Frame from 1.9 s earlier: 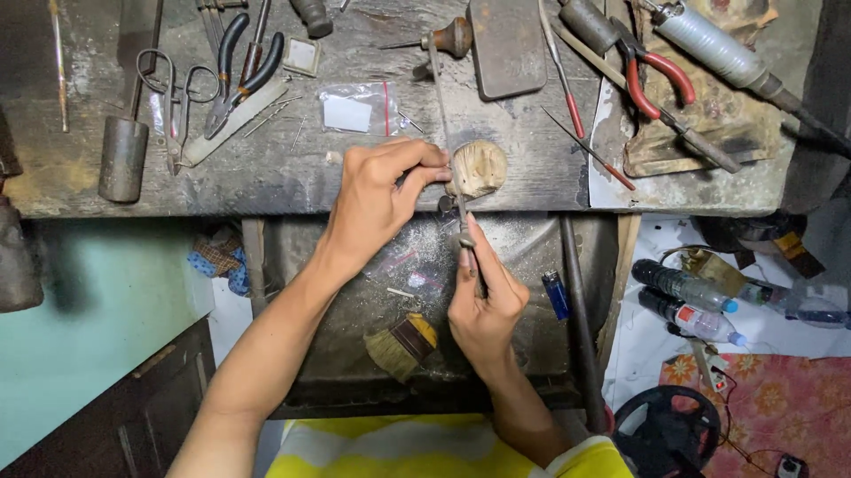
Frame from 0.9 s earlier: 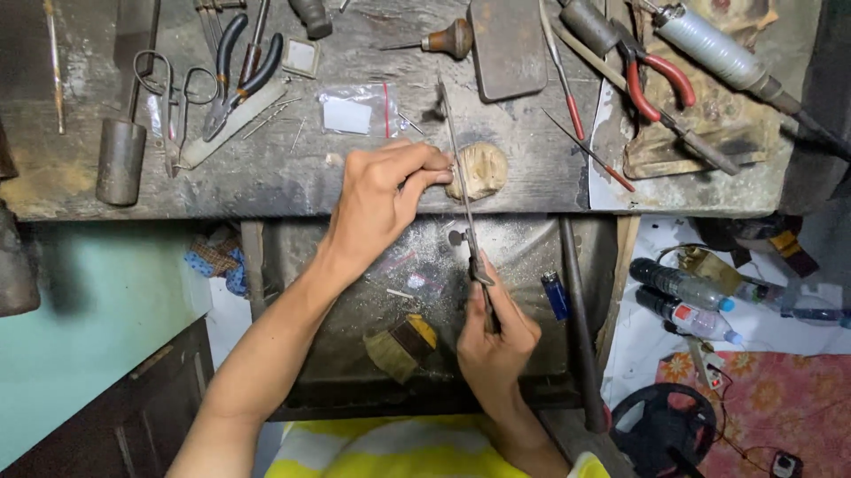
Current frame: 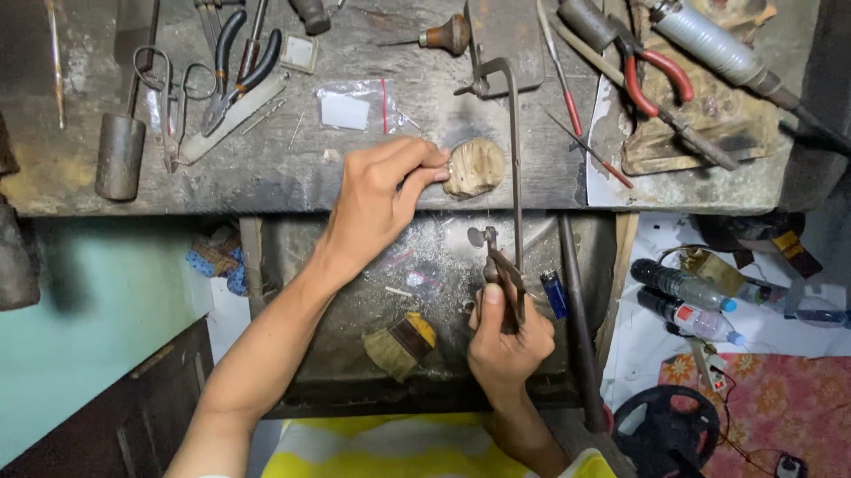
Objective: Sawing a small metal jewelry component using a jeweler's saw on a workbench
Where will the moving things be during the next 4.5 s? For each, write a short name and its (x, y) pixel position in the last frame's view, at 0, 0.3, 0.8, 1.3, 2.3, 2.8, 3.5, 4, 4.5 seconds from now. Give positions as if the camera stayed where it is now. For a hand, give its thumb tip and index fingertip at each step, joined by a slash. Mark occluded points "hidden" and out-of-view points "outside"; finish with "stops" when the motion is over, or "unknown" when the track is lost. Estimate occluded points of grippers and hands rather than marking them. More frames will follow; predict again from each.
metal jeweler's saw: (516, 193) (501, 188) (457, 179) (442, 180) (469, 219) (455, 166) (467, 203) (455, 164) (467, 206)
right hand: (494, 290)/(484, 285) (489, 286)/(478, 300) (476, 268)/(480, 236) (475, 262)/(474, 237) (483, 303)/(489, 274) (476, 260)/(480, 230) (472, 285)/(478, 264) (466, 270)/(476, 244) (473, 288)/(484, 256)

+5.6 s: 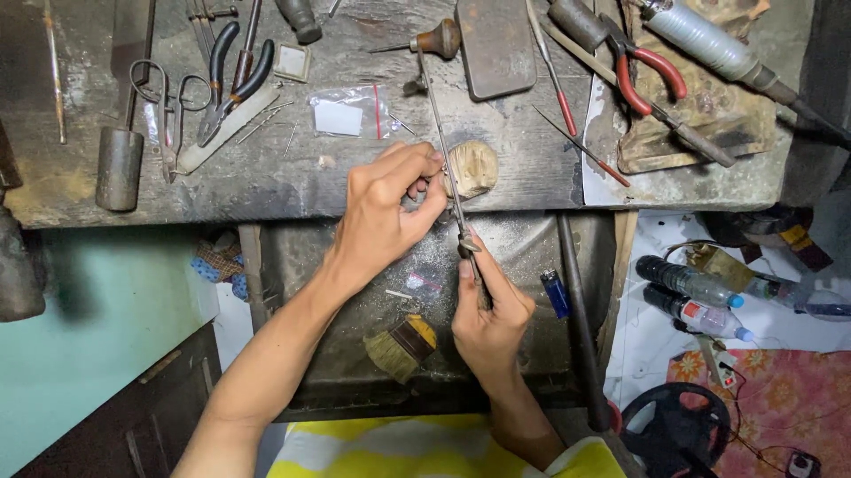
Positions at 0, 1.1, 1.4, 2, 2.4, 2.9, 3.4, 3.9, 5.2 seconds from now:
metal jeweler's saw: (448, 166) (456, 194) (469, 216) (474, 203) (445, 189) (439, 186) (439, 185) (440, 184) (507, 165)
left hand: (435, 174)/(437, 181) (438, 174)/(434, 178) (437, 178)/(435, 178) (441, 175)/(445, 161) (440, 171)/(441, 172) (442, 170)/(437, 181) (441, 168)/(438, 183) (441, 170)/(439, 181) (441, 168)/(444, 161)
right hand: (470, 265)/(472, 234) (473, 279)/(478, 251) (481, 303)/(489, 278) (487, 285)/(496, 257) (484, 275)/(482, 243) (478, 268)/(476, 238) (478, 269)/(474, 238) (476, 268)/(473, 238) (479, 270)/(480, 235)

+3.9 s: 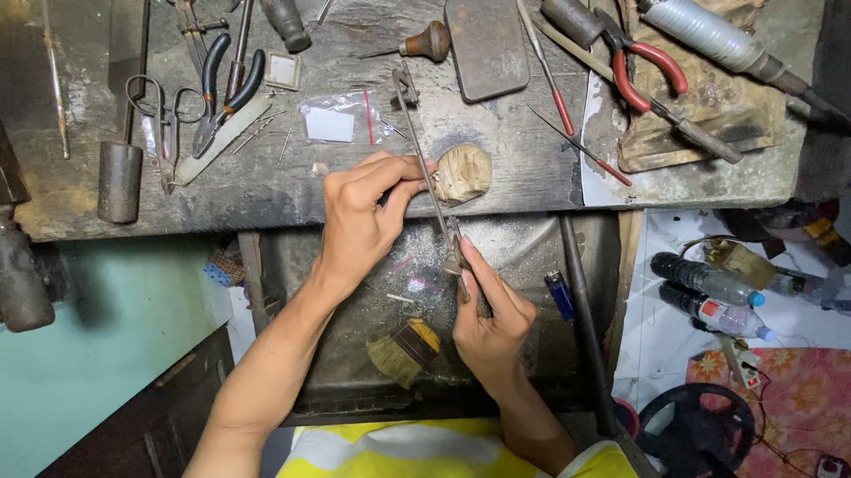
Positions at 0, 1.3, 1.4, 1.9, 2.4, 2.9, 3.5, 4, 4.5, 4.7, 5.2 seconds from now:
metal jeweler's saw: (431, 190) (501, 168) (500, 164) (498, 160) (464, 160) (453, 217) (450, 211) (452, 197) (413, 189) (419, 192) (438, 171)
left hand: (430, 176)/(428, 187) (429, 174)/(432, 167) (430, 174)/(432, 168) (430, 175)/(432, 173) (432, 175)/(434, 177) (428, 176)/(430, 170) (431, 176)/(435, 178) (430, 174)/(434, 178) (422, 175)/(430, 177) stops
right hand: (470, 274)/(465, 244) (474, 275)/(475, 239) (472, 269)/(471, 234) (468, 265)/(466, 229) (465, 279)/(462, 259) (460, 294)/(473, 265) (464, 294)/(467, 266) (474, 281)/(473, 249) (461, 258)/(458, 222) (464, 271)/(462, 235) (462, 272)/(467, 242)

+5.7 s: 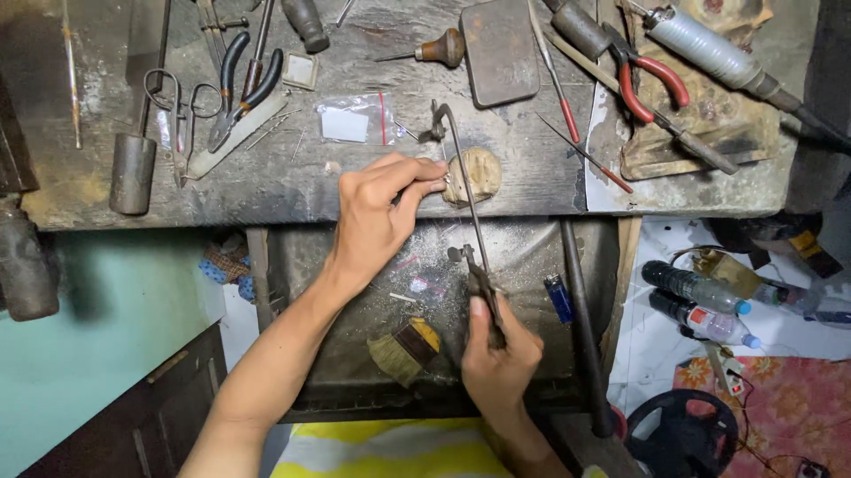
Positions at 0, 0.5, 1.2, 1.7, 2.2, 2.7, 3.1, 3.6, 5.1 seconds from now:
metal jeweler's saw: (475, 219) (507, 200) (512, 197) (515, 198) (516, 197) (518, 197) (509, 197) (409, 200) (416, 190)
small silver ring: (447, 178) (443, 179) (435, 178) (435, 174) (431, 172) (431, 171) (434, 173) (442, 185) (445, 186)
left hand: (439, 177)/(442, 170) (440, 178)/(443, 173) (439, 176)/(442, 173) (439, 174)/(431, 172) (442, 182)/(432, 148) (444, 181)/(434, 154) (442, 181)/(435, 159) (445, 187)/(453, 177) (447, 187)/(449, 184)
right hand: (475, 300)/(479, 281) (497, 297)/(486, 310) (500, 282)/(487, 301) (501, 281)/(488, 300) (502, 279)/(491, 297) (502, 279)/(492, 296) (499, 282)/(501, 272) (482, 270)/(484, 247) (476, 260)/(476, 237)

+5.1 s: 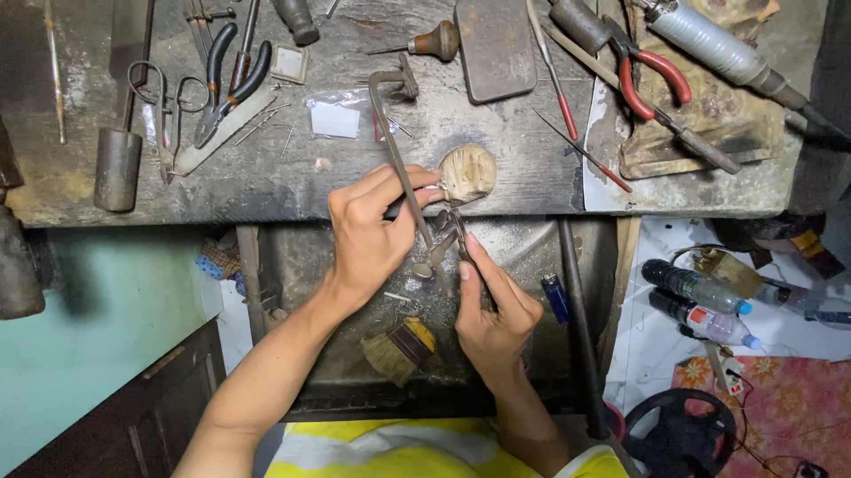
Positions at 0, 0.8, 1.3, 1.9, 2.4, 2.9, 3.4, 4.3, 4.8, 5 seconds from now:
metal jeweler's saw: (407, 190) (409, 198) (435, 193) (462, 190) (476, 237) (466, 186) (480, 218) (480, 230) (477, 225) (488, 242)
right hand: (468, 262)/(469, 238) (472, 271)/(474, 248) (478, 274)/(479, 250) (476, 281)/(478, 270) (484, 312)/(475, 320) (476, 277)/(467, 284) (481, 298)/(467, 299) (484, 313)/(472, 326) (486, 307)/(476, 317) (491, 319)/(478, 332)

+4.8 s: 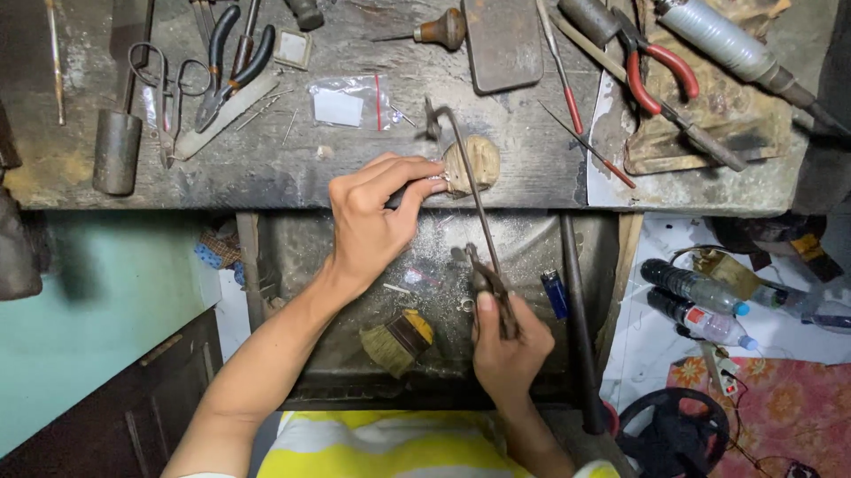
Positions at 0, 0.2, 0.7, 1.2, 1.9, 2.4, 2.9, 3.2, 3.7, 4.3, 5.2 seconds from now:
metal jeweler's saw: (480, 215) (491, 232) (516, 211) (522, 207) (524, 206) stops
small silver ring: (440, 177) (437, 175) (431, 172) (429, 171) (430, 177) (430, 177) (425, 169) (424, 171) (431, 165) stops
left hand: (440, 172)/(443, 167) (440, 173)/(441, 166) (433, 171)/(436, 164) (439, 181)/(428, 170) (453, 197)/(434, 161) (452, 196)/(433, 161) (431, 177)/(420, 160) (439, 187)/(422, 160) (436, 183)/(430, 154) stops
right hand: (487, 297)/(477, 307) (491, 310)/(478, 322) (503, 291)/(495, 298) (502, 288)/(501, 274) (502, 288)/(499, 272) (502, 287)/(498, 272) (502, 285)/(498, 268) (501, 285)/(497, 286) (502, 285)/(497, 269) stops

